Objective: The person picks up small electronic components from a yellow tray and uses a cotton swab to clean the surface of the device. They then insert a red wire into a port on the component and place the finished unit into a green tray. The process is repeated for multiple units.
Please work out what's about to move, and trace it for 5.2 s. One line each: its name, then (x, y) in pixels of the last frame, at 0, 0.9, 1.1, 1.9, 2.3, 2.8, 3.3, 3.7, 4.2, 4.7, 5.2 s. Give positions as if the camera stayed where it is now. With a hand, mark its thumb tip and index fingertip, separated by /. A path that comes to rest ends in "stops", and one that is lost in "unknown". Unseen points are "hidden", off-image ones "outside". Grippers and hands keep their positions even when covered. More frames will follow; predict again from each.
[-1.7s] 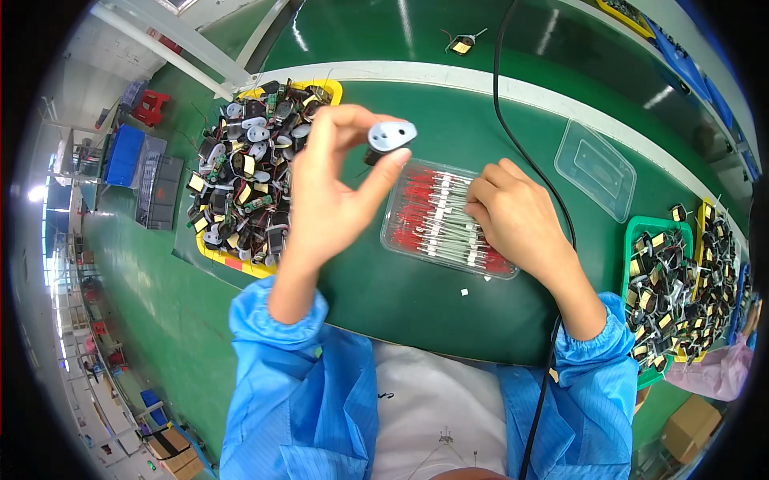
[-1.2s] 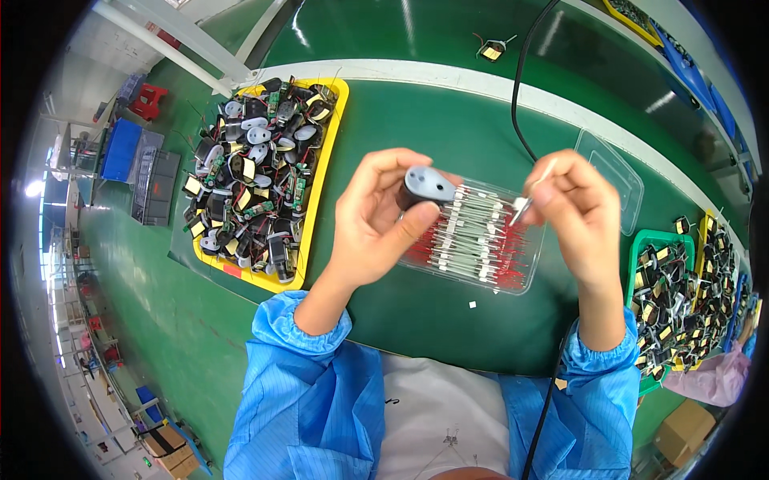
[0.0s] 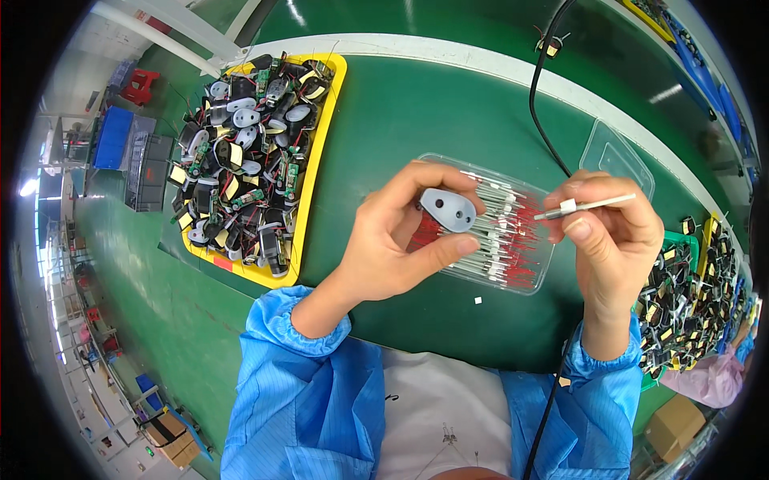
black component with grey oval cap: (446, 210) (454, 227) (453, 227) (449, 225) (450, 225) (448, 220) (445, 214) (447, 215) (449, 218) (452, 220) (461, 234)
white stick with red wire leads: (572, 208) (534, 268) (528, 270) (523, 268) (522, 270) (519, 260) (508, 257) (505, 256) (502, 250) (497, 251) (485, 243)
left hand: (475, 244)/(468, 179) (476, 254)/(474, 203) (475, 253)/(474, 201) (472, 248)/(472, 199) (474, 249)/(468, 196) (473, 247)/(468, 194) (467, 238)/(467, 189) (468, 236)/(467, 190) (470, 239)/(469, 193) (470, 241)/(474, 197) (474, 259)/(481, 212)
right hand: (563, 220)/(573, 184) (514, 281)/(550, 257) (508, 283)/(545, 264) (506, 282)/(543, 265) (507, 282)/(545, 265) (501, 273)/(530, 258) (501, 262)/(523, 258) (504, 263)/(520, 264) (504, 264)/(519, 265) (504, 268)/(517, 274) (493, 256)/(507, 243)

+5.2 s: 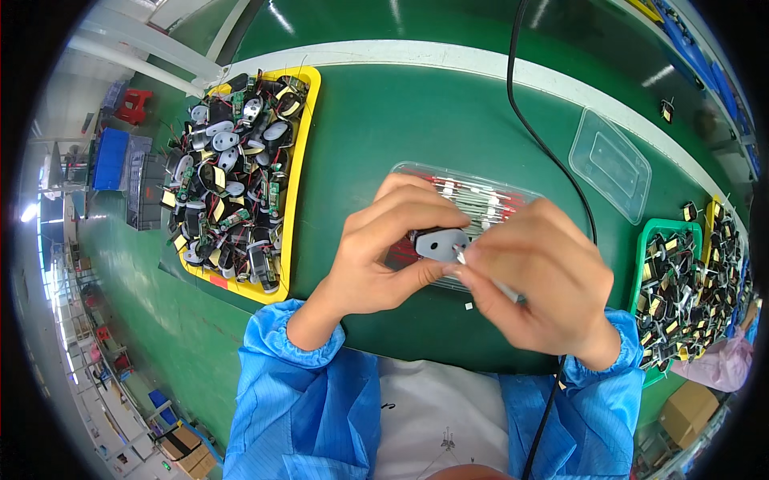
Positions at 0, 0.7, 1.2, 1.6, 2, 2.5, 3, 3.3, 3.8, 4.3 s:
black component with grey oval cap: (440, 244) (416, 250) (413, 264) (419, 246) (429, 250) (428, 257) (426, 251) (426, 243) (436, 250) (412, 248)
white stick with red wire leads: (460, 254) (458, 258) (452, 266) (457, 246) (464, 249) (466, 259) (463, 252) (461, 242) (474, 246) (433, 250)
left hand: (456, 267)/(459, 220) (451, 276)/(434, 226) (456, 291)/(439, 236) (461, 278)/(441, 225) (464, 288)/(445, 230) (461, 285)/(442, 235) (461, 283)/(437, 230) (464, 277)/(438, 225) (466, 279)/(439, 225) (469, 280)/(450, 227)
right hand: (471, 266)/(482, 253) (472, 250)/(475, 237) (465, 268)/(475, 248) (472, 260)/(480, 237) (485, 259)/(490, 240) (478, 261)/(483, 242) (470, 260)/(477, 243) (474, 251)/(475, 234) (479, 260)/(491, 230) (475, 271)/(483, 248)

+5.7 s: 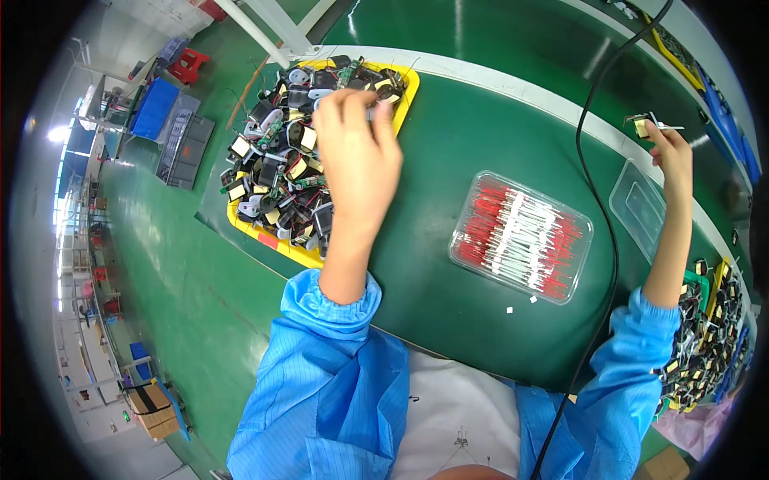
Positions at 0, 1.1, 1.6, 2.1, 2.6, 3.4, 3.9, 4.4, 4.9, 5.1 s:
black component with grey oval cap: (644, 125) (653, 143) stops
white stick with red wire leads: (669, 127) (665, 148) (665, 148) (665, 148) (665, 148) (665, 148) (665, 148) hidden hidden hidden
black component with grey oval cap: hidden (434, 140) (496, 196) (494, 197) (501, 220) (501, 226) (503, 225) (504, 224) (506, 239) (507, 238)
white stick with red wire leads: hidden hidden (582, 225) (595, 200) (590, 232) (584, 234) (609, 216) (606, 221) (591, 237) (589, 242)
left hand: (390, 108)/(375, 102) (443, 150)/(412, 125) (507, 226)/(505, 177) (506, 213)/(506, 181) (515, 257)/(512, 198) (517, 265)/(515, 209) unknown
right hand: (645, 123)/(646, 133) (539, 247)/(540, 239) (593, 200)/(584, 199) (609, 202)/(586, 182) (583, 244)/(592, 213) (581, 246)/(585, 216) (617, 227)/(605, 192) (610, 235)/(607, 206) (581, 261)/(596, 226) (572, 267)/(594, 232)

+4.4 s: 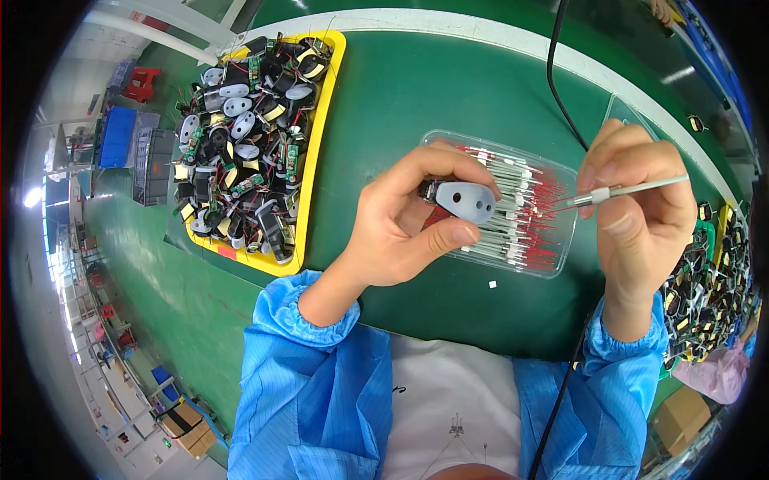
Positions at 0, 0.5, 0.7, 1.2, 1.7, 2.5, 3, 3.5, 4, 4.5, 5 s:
black component with grey oval cap: (463, 200) (467, 221) (469, 220) (465, 219) (466, 222) (460, 215) (461, 225) (465, 229) (462, 221) (463, 214) (464, 209)
white stick with red wire leads: (606, 194) (584, 219) (581, 226) (576, 228) (558, 250) (552, 248) (550, 258) (550, 262) (555, 248) (554, 241) (553, 237)
left hand: (484, 244)/(479, 173) (486, 283)/(482, 190) (484, 277)/(485, 191) (482, 281)/(481, 191) (480, 275)/(484, 194) (475, 269)/(482, 188) (475, 279)/(484, 198) (474, 276)/(493, 205) (473, 270)/(488, 195) (477, 265)/(486, 186) (478, 257)/(486, 181)
right hand: (612, 221)/(604, 169) (570, 259)/(590, 199) (557, 267)/(588, 208) (550, 275)/(585, 211) (525, 288)/(572, 229) (524, 281)/(561, 230) (520, 292)/(564, 237) (515, 304)/(560, 240) (521, 290)/(568, 228) (519, 276)/(568, 222) (527, 262)/(562, 216)

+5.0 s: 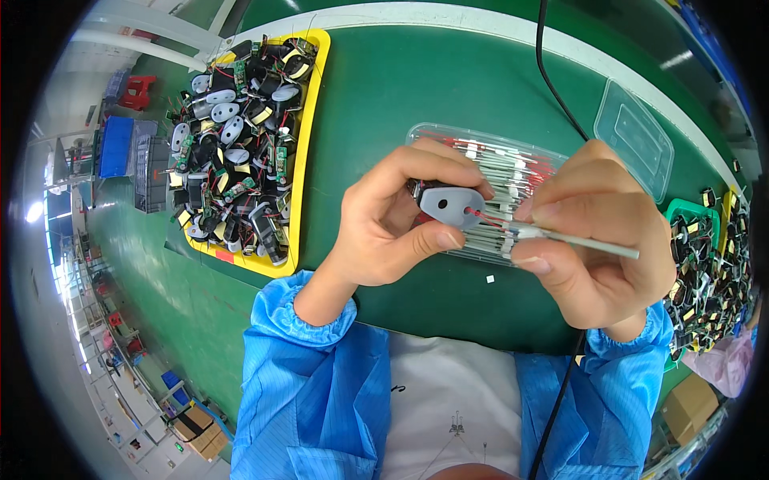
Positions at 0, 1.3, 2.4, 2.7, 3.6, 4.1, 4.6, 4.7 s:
black component with grey oval cap: (449, 205) (447, 214) (460, 218) (450, 210) (453, 200) (447, 201) (479, 153) (490, 139)
white stick with red wire leads: (541, 233) (512, 262) (510, 227) (499, 219) (503, 197) (498, 203) (539, 149) (548, 138)
left hand: (465, 255)/(471, 175) (461, 260)/(468, 183) (477, 264)/(471, 196) (476, 251)/(460, 185) (484, 234)/(456, 169) (474, 234)/(454, 175) (394, 444)/(333, 408) outside
right hand: (514, 260)/(550, 210) (477, 271)/(521, 236) (495, 241)/(501, 214) (483, 225)/(494, 204) (490, 199)/(495, 180) (489, 206)/(489, 195) (517, 156)/(520, 148) (529, 146)/(531, 141)

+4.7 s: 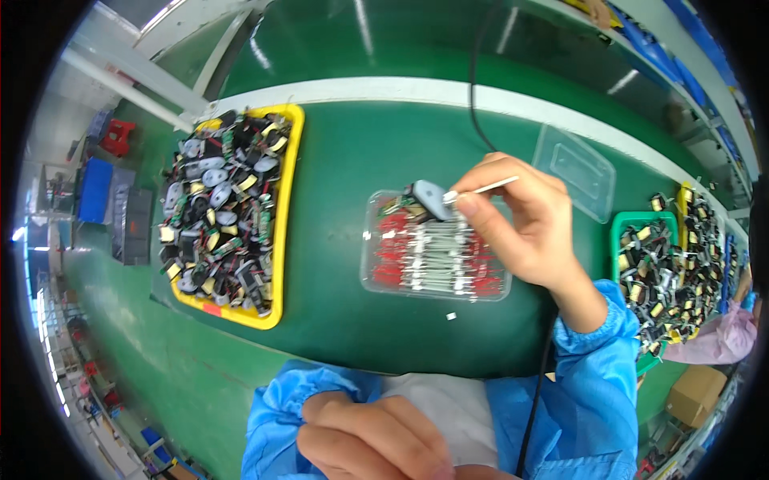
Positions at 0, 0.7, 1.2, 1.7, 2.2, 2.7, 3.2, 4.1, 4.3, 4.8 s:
black component with grey oval cap: (427, 200) (418, 222) (415, 224) (418, 238) (408, 276) (415, 269) (408, 252) (551, 83) (554, 100) (554, 100)
white stick with red wire leads: (472, 192) (462, 213) (455, 216) (462, 231) (439, 278) (438, 260) (421, 235) (559, 117) (574, 103) (574, 103)
black component with grey oval cap: hidden hidden hidden hidden hidden hidden hidden hidden (193, 217) (349, 188)
left hand: outside/(366, 479) outside outside (369, 469)/(355, 411) (431, 303)/(412, 250) (442, 282)/(419, 242) (446, 273)/(417, 235) (221, 206)/(189, 214) (195, 210)/(175, 215) (350, 200)/(344, 160)
right hand: (458, 201)/(458, 197) (449, 220)/(452, 214) (449, 220)/(451, 214) (455, 232)/(458, 226) (441, 278)/(445, 267) (434, 262)/(440, 254) (430, 263)/(425, 221) (565, 66)/(566, 82) (567, 61)/(567, 64) (424, 252)/(428, 245)

